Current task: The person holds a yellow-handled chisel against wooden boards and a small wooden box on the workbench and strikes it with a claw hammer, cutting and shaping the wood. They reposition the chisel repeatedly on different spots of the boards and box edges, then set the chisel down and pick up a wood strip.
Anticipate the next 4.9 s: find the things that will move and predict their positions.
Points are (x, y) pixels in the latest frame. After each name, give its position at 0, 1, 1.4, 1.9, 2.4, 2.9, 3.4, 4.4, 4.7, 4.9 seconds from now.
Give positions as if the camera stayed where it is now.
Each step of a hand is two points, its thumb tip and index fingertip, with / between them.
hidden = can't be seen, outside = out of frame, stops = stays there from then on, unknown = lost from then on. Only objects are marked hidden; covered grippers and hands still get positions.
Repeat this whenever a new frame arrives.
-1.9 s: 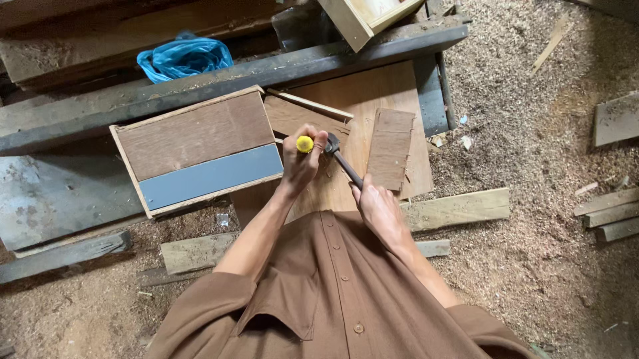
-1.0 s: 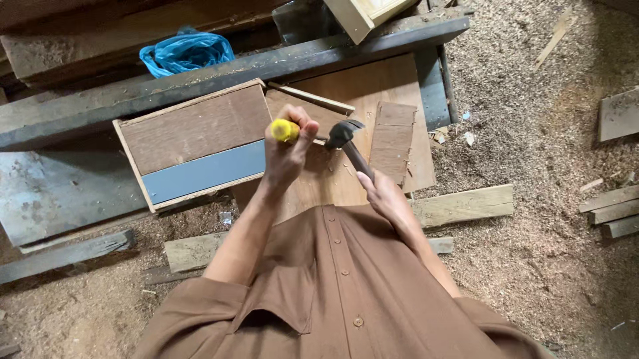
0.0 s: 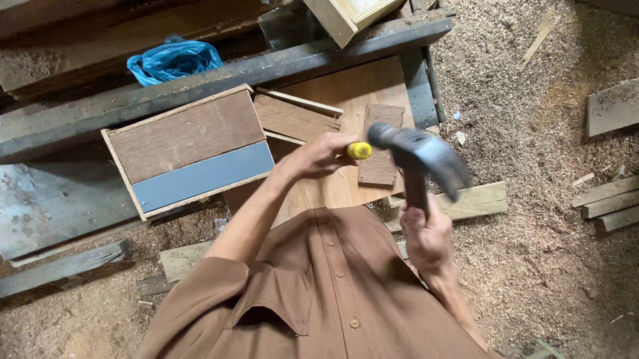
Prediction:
yellow-handled chisel: (352, 151) (350, 145) (351, 142) (353, 146) (354, 136) (360, 134) (361, 135) (357, 131) (358, 133) (352, 127)
claw hammer: (413, 172) (406, 174) (412, 173) (421, 184) (401, 163) (414, 158) (424, 163) (408, 159) (428, 171) (399, 157)
left hand: (360, 166)/(364, 151) (353, 163)/(365, 148) (357, 160)/(364, 151) (358, 166)/(359, 155) (366, 154)/(350, 148) (369, 152)/(358, 144) (370, 149)/(361, 144) (371, 147)/(356, 143) (369, 148)/(357, 142) (369, 140)/(364, 136)
right hand: (414, 209)/(402, 208) (406, 212)/(404, 214) (411, 212)/(405, 207) (415, 215)/(404, 211) (404, 195)/(400, 182) (416, 200)/(407, 204) (424, 202)/(415, 204) (408, 196)/(410, 175) (420, 203)/(414, 200) (402, 192)/(400, 195)

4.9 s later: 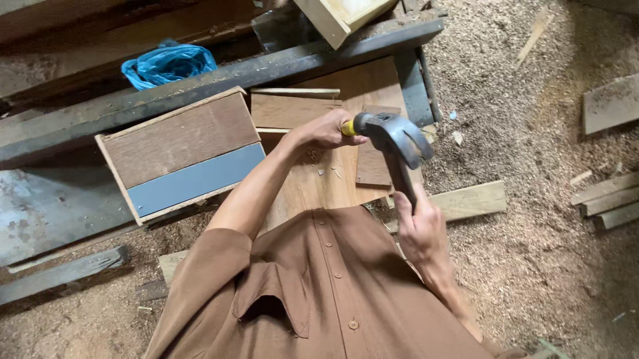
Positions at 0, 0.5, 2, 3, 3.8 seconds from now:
yellow-handled chisel: (347, 128) (347, 124) (338, 122) (336, 116) (315, 95)
claw hammer: (394, 157) (406, 147) (383, 147) (386, 148) (397, 148)
left hand: (365, 141)/(360, 136) (363, 137)/(348, 135) (355, 133)/(356, 124) (357, 128)/(361, 120) (342, 100)/(330, 109)

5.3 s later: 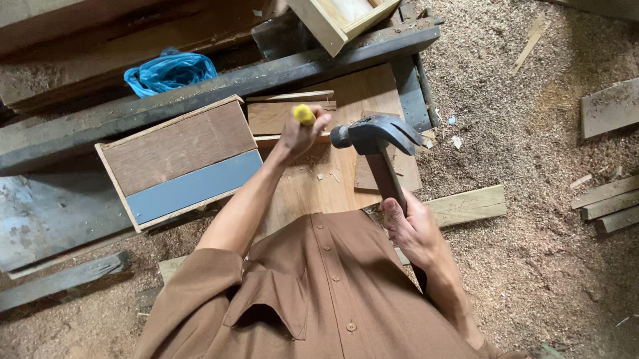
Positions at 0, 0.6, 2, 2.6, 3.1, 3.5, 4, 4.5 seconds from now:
yellow-handled chisel: (306, 117) (303, 113) hidden hidden (332, 125) stops
claw hammer: (377, 160) (372, 158) (376, 148) (368, 141) (376, 144) (381, 144) (379, 148) (371, 146)
left hand: (331, 114)/(322, 129) (328, 111)/(323, 125) (346, 127)/(351, 122) (350, 126)/(354, 116) (353, 129)/(356, 120) (350, 130)/(353, 122) (352, 135)/(357, 126) (349, 126)/(359, 121)
right hand: (388, 204)/(382, 214) (385, 202)/(381, 212) (384, 191)/(389, 196) (381, 175)/(388, 181) (385, 182)/(389, 182) (390, 182)/(393, 180) (385, 179)/(391, 171) (382, 182)/(391, 184)

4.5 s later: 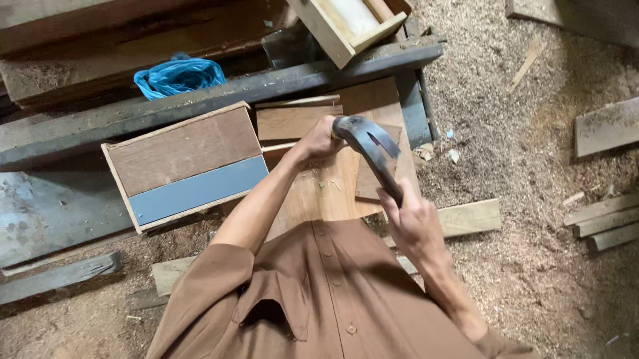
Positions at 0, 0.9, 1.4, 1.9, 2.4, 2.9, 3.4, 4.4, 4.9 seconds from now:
yellow-handled chisel: (335, 133) (332, 128) (332, 133) (310, 116) (322, 139) (306, 134) (332, 173) (315, 158) (296, 130)
claw hammer: (373, 157) (386, 163) (382, 156) (378, 156) (372, 167) (364, 158) (347, 157) (341, 162) (365, 158)
small broken wooden box: (293, 122) (293, 122) (293, 122) (284, 122) (293, 124) (290, 134) (295, 137) (291, 131) (292, 131)
left hand: (352, 136)/(362, 131) (348, 135)/(355, 133) (349, 135)/(356, 124) (338, 122)/(332, 129) (334, 134)/(341, 146) (330, 140)/(318, 148) (345, 175)/(337, 172) (333, 145)/(328, 154) (315, 121)/(311, 132)
right hand: (383, 192)/(392, 194) (393, 198)/(397, 202) (385, 193)/(391, 187) (384, 198)/(379, 202) (380, 203)/(376, 203) (368, 183)/(372, 193) (354, 184)/(362, 190) (344, 186)/(353, 191) (368, 181)/(368, 194)

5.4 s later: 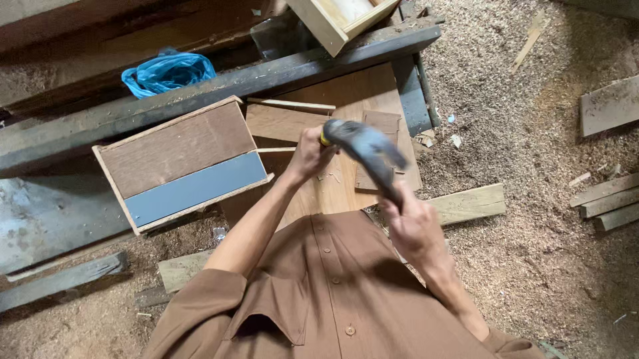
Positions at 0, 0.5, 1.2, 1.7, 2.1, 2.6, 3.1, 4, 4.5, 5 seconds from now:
claw hammer: (369, 161) (366, 157) (379, 165) (369, 157) (362, 163) (367, 150) (362, 157) (359, 164) (355, 164) (359, 168)
left hand: (341, 139)/(344, 142) (342, 138)/(345, 136) (346, 141)/(351, 136) (345, 139)/(350, 134) (342, 135)/(347, 132) (346, 132)/(350, 125) (331, 135)/(339, 131) (331, 137)/(337, 137) stops
right hand: (385, 193)/(384, 200) (382, 195)/(383, 195) (388, 201)/(399, 177) (383, 195)/(385, 191) (377, 200)/(386, 196) (378, 186)/(384, 189) (371, 191)/(377, 191) (367, 193)/(373, 194) (365, 197)/(372, 196) (370, 201)/(376, 201)

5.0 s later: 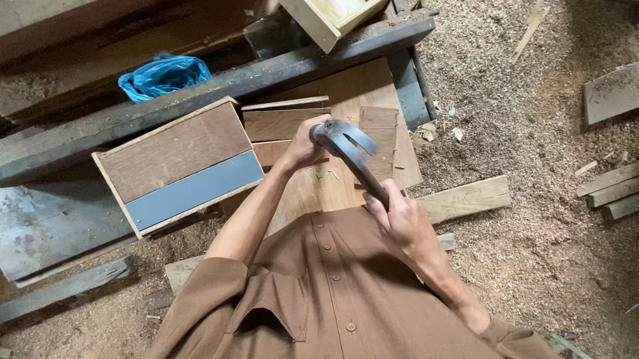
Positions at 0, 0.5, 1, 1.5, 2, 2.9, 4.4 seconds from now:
yellow-handled chisel: hidden hidden (326, 134) (329, 129) (316, 122) (312, 149) (321, 154)
claw hammer: (356, 164) (360, 161) (364, 156) (367, 154) (366, 158) (383, 153) (377, 154)
left hand: (333, 135)/(337, 134) (335, 134)/(337, 132) (344, 139)/(346, 128) (348, 134)/(352, 125) (336, 126)/(329, 130) (332, 151)/(318, 148) (335, 161)/(326, 155)
right hand: (369, 197)/(375, 196) (370, 195)/(377, 195) (376, 189)/(380, 192) (379, 187)/(383, 189) (380, 191)/(383, 198) (390, 186)/(394, 203) (386, 187)/(391, 201)

